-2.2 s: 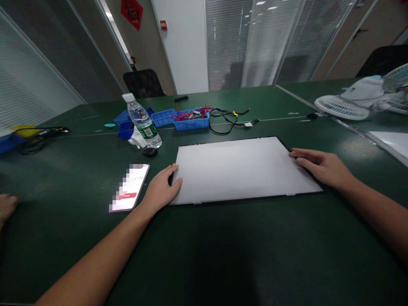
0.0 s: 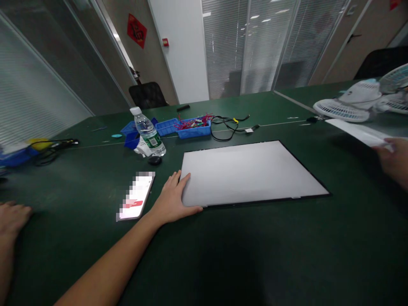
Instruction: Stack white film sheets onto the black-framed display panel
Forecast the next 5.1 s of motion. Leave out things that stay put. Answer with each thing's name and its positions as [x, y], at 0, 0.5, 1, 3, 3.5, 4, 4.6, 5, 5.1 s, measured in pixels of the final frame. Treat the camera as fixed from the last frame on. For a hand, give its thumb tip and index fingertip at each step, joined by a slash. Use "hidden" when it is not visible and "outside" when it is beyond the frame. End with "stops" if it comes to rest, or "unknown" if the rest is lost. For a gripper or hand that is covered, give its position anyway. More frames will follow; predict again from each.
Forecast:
glossy white film sheet: hidden [283, 166] [245, 172] [241, 172] [241, 172] [241, 172] [241, 172] hidden hidden
translucent white film sheet: hidden [380, 145] [380, 145] [380, 145] [362, 121] [356, 113] [273, 170] [271, 169] [267, 170]
left hand: [200, 209]/[188, 174] [201, 210]/[188, 174] [199, 207]/[183, 170] [194, 196]/[185, 173] [195, 197]/[185, 174] [195, 197]/[185, 174] [195, 197]/[185, 174] [195, 195]/[186, 174] [192, 192]/[186, 173]

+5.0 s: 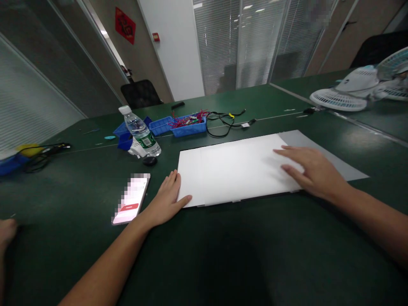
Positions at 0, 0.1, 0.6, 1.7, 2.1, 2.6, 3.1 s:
translucent white film sheet: [268, 165] [264, 165] [262, 166] [240, 166] [240, 167] [241, 168] [243, 164]
right hand: [283, 166]/[274, 153] [302, 147]/[306, 139] [318, 146]/[324, 147] [299, 161]/[300, 152] [300, 163]/[300, 155] [297, 159]/[301, 158] [310, 150]/[301, 148]

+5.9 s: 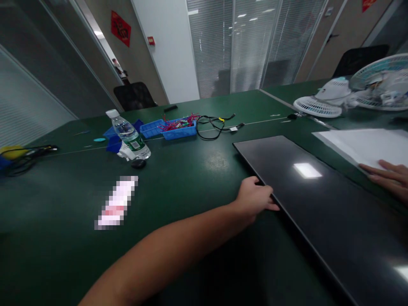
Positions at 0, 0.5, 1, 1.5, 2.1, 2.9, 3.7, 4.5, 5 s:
black-framed display panel: [331, 200] [219, 188] [226, 166] [218, 169] stops
left hand: [275, 194]/[275, 183] [194, 209]/[190, 201] [197, 190]/[201, 189] [158, 169]/[167, 166] [177, 182]/[173, 172] [177, 182]/[173, 171] [170, 179]/[169, 172] stops

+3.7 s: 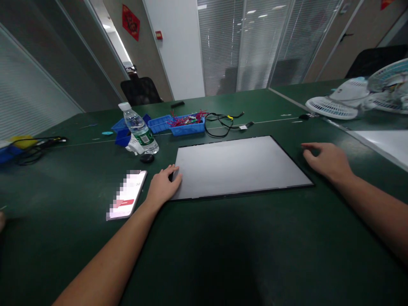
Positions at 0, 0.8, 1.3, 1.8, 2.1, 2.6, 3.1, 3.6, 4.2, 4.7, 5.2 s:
glossy white film sheet: [389, 144] [380, 140] [377, 138] [336, 157] [269, 162] [271, 164] [260, 164] [235, 167] [232, 167] [226, 167] [226, 167]
translucent white film sheet: hidden hidden hidden [382, 144] [382, 144] [382, 144] [382, 144] [382, 144] [382, 144] [360, 147] [337, 150]

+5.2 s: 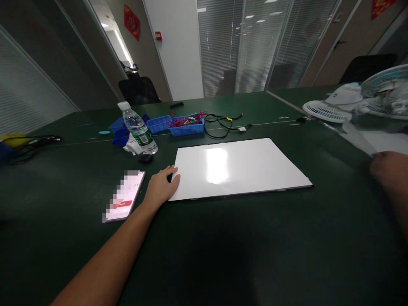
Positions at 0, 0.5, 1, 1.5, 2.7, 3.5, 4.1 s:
translucent white film sheet: [333, 152] [312, 155] [283, 163] [280, 163] [242, 166] [243, 166] [234, 167]

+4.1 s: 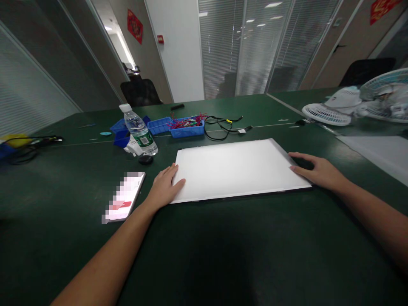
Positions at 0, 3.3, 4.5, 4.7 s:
translucent white film sheet: [382, 154] hidden [287, 165] [270, 165]

